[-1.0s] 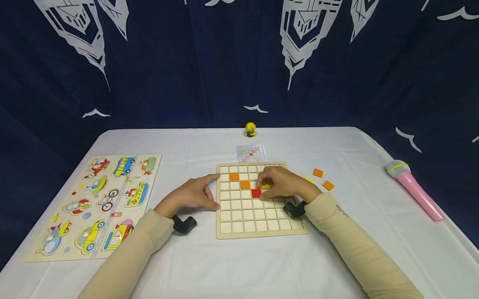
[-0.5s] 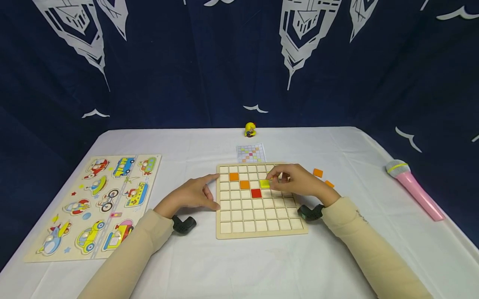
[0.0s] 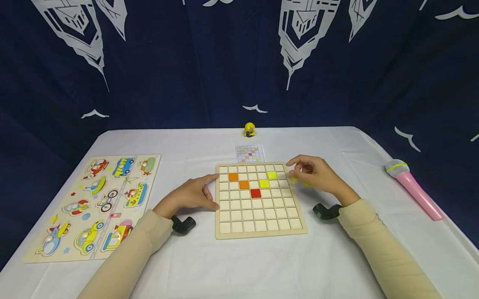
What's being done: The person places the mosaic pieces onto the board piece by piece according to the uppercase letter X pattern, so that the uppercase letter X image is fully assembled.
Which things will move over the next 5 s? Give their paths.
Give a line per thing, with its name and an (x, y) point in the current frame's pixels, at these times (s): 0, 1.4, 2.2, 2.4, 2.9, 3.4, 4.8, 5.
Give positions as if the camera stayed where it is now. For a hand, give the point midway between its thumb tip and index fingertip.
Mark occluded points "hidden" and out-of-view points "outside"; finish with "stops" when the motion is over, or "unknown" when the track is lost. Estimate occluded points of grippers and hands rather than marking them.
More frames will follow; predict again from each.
yellow square mosaic tile: (308, 183) (309, 183) (306, 179) (302, 180) (288, 183) (277, 188) (247, 202) (246, 202)
right hand: (294, 171) (315, 182) (314, 182) (310, 182) (296, 186) (286, 191) (256, 204) (255, 204)

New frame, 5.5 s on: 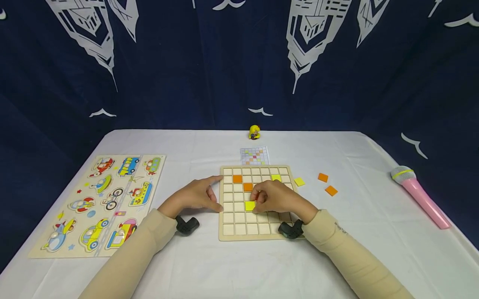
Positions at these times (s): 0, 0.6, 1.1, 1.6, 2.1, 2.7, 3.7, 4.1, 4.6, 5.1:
orange square mosaic tile: (332, 190) (332, 190) (332, 190) (332, 190) (332, 190) (331, 191) (319, 187) (308, 188) (295, 194) (286, 201)
right hand: (259, 208) (273, 200) (300, 189) (323, 183) (340, 188) (338, 192) (325, 189) (317, 191) (304, 196) (296, 203)

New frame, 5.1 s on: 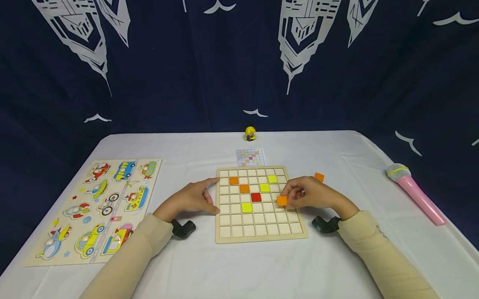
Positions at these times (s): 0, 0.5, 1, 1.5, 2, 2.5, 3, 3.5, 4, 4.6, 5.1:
orange square mosaic tile: (282, 201) (273, 205) (269, 206) stops
yellow square mosaic tile: (295, 181) (295, 181) (295, 181) (295, 181) (295, 181) (295, 181) (295, 181) (296, 181) (296, 182) (289, 179) (278, 185)
right hand: (292, 203) (283, 206) (279, 208) (278, 208) (288, 192) (305, 172) (304, 178) (303, 182) (304, 183) (298, 181) (287, 187)

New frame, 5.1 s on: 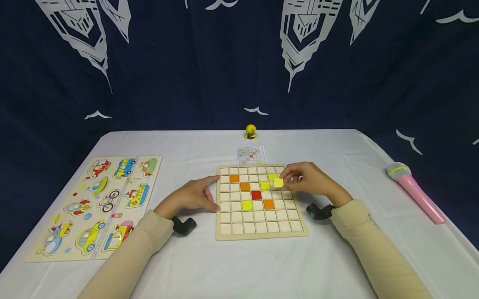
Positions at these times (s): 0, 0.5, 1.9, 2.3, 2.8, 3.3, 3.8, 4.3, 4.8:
yellow square mosaic tile: (278, 183) (268, 193) (238, 215) stops
right hand: (288, 185) (279, 195) (249, 217) (247, 218) (254, 209) (278, 191) (303, 171) (322, 164) (329, 169)

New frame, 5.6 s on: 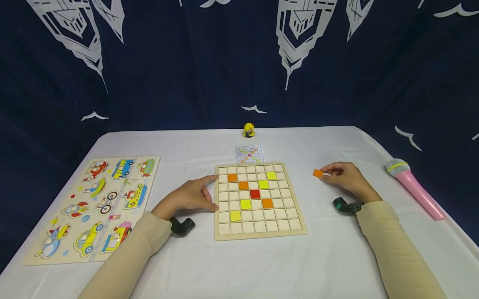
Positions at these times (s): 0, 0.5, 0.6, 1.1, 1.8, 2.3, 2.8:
orange square mosaic tile: (318, 173) (309, 173) (306, 174) (296, 181) (287, 201) (282, 211) hidden
right hand: (327, 175) (318, 175) (315, 176) (305, 184) (297, 203) (292, 213) unknown

